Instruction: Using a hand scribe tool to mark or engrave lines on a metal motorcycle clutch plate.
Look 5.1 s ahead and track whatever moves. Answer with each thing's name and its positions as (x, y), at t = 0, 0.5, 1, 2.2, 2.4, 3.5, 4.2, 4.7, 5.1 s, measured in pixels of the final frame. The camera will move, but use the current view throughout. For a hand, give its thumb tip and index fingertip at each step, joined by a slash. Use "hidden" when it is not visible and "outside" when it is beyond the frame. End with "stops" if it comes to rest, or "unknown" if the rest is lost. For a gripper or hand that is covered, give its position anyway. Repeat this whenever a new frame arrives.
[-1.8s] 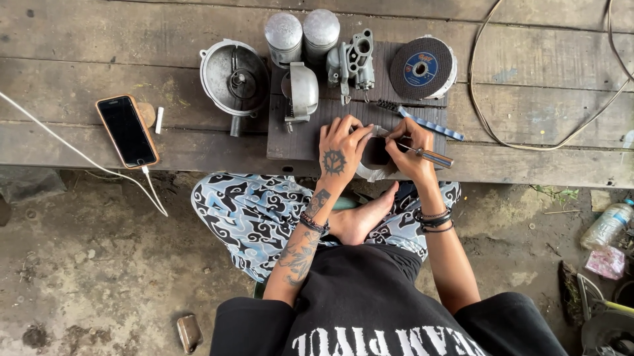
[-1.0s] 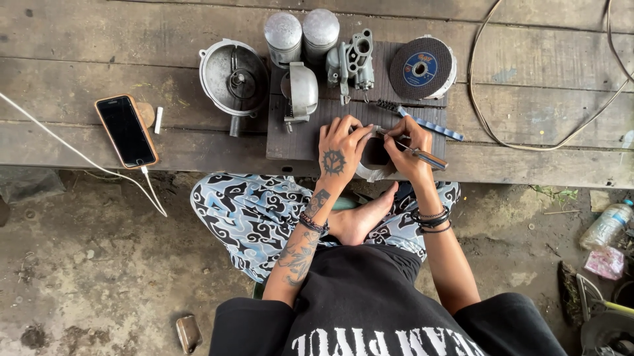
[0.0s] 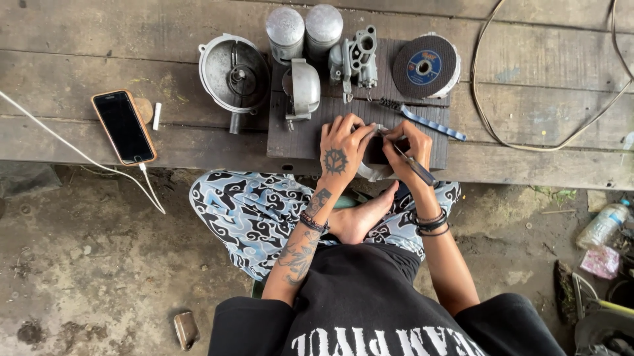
scribe tool with blue and orange handle: (407, 158) (412, 152) (412, 147) stops
right hand: (389, 134)/(392, 137) (392, 131)/(395, 133) (392, 128)/(400, 118) (391, 125)/(396, 126) stops

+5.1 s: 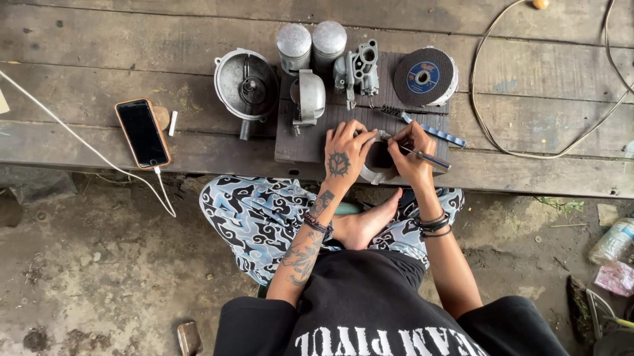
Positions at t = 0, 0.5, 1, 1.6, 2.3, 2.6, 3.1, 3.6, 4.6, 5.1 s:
scribe tool with blue and orange handle: (417, 154) (417, 151) (417, 150) (417, 149) (415, 153) (414, 154) (414, 152) (417, 157) (442, 161) (443, 165)
right hand: (393, 137)/(399, 139) (393, 135)/(399, 136) (393, 135)/(399, 137) (394, 133)/(400, 136) (394, 135)/(399, 138) (394, 135)/(399, 139) (393, 136)/(398, 139) (392, 142)/(398, 144) (412, 138)/(419, 144) (412, 141)/(419, 145)

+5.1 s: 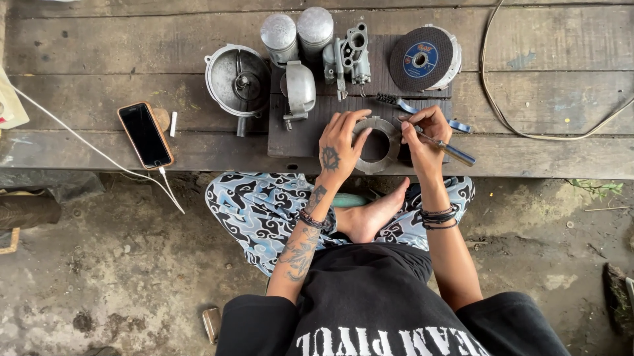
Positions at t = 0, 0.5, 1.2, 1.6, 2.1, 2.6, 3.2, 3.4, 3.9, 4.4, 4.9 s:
scribe tool with blue and orange handle: (439, 143) (409, 148) (410, 150) (413, 155) (411, 161) (413, 163) (412, 167) (411, 165) (411, 165) (408, 161) (400, 162)
left hand: (371, 125)/(370, 110) (367, 123)/(364, 121) (363, 124)/(360, 117) (362, 125)/(359, 121) (362, 129)/(359, 125) stops
right hand: (405, 120)/(413, 123) (382, 129)/(385, 122) (382, 134)/(384, 131) (385, 139)/(388, 138) (382, 144)/(386, 144) (383, 149)/(388, 149) (382, 148)/(388, 150) (382, 147)/(388, 150) (383, 146)/(389, 149) (382, 143)/(387, 145) (378, 141)/(381, 143)

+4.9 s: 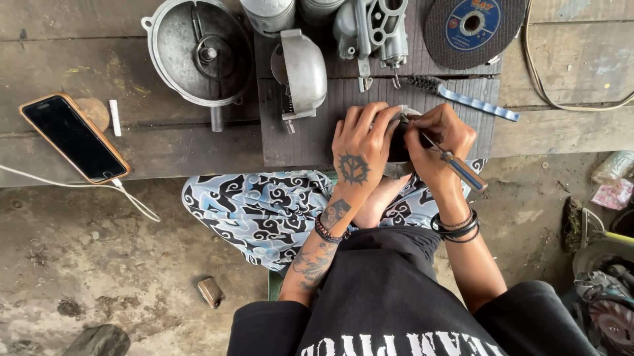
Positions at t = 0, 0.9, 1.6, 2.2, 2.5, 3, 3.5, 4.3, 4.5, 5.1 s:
grey metal clutch plate ring: (399, 141) (397, 139) (400, 137) (398, 134) (399, 133) (412, 125) (423, 143) (433, 112) (433, 112) (412, 65)
scribe tool with blue and orange handle: (446, 155) (433, 161) (437, 154) (434, 155) (434, 155) (456, 142) (501, 155) (453, 195) (430, 197) (446, 157)
left hand: (398, 111)/(397, 108) (398, 110)/(396, 108) (400, 108)/(397, 107) (399, 104)/(396, 102) (400, 104)/(397, 100) (408, 92)/(404, 86) (415, 117)/(421, 112) (425, 158)/(423, 156) (404, 151)/(405, 150) (411, 98)/(408, 109)
right hand: (415, 119)/(421, 126) (411, 118)/(415, 129) (412, 117)/(418, 125) (412, 112)/(416, 121) (411, 110)/(417, 119) (422, 107)/(430, 114) (472, 128)/(482, 125) (453, 244)/(439, 182) (443, 240)/(420, 190) (453, 157)/(438, 149)

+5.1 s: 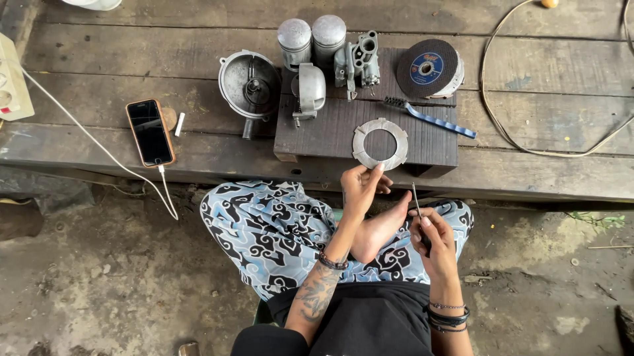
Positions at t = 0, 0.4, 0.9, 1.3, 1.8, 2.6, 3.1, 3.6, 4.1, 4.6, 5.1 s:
grey metal clutch plate ring: (379, 145) (374, 152) (388, 174) (393, 180) (391, 177) (384, 141) (380, 142) (379, 145) (377, 142) stops
scribe tool with blue and orange handle: (420, 218) (425, 218) (446, 173) (446, 153) (449, 152) (428, 155) (445, 163) (419, 134) (406, 133) (404, 136) (409, 143)
left hand: (382, 165)/(384, 178) (363, 172)/(369, 177) (374, 190)/(377, 205) (378, 198)/(378, 219) (373, 194)/(373, 215) (367, 134)/(356, 139) (366, 138)/(345, 150) (365, 141)/(347, 142) (362, 136)/(357, 129) (358, 133)/(356, 129) (357, 134)/(356, 129)
right hand: (425, 217)/(413, 212) (429, 215)/(418, 212) (410, 172)/(428, 151) (415, 152)/(417, 166) (432, 152)/(425, 172) (432, 155)/(425, 140) (444, 161)/(430, 137) (409, 113)/(388, 125) (392, 123)/(382, 107) (385, 133)/(390, 128) (383, 136)/(381, 130)

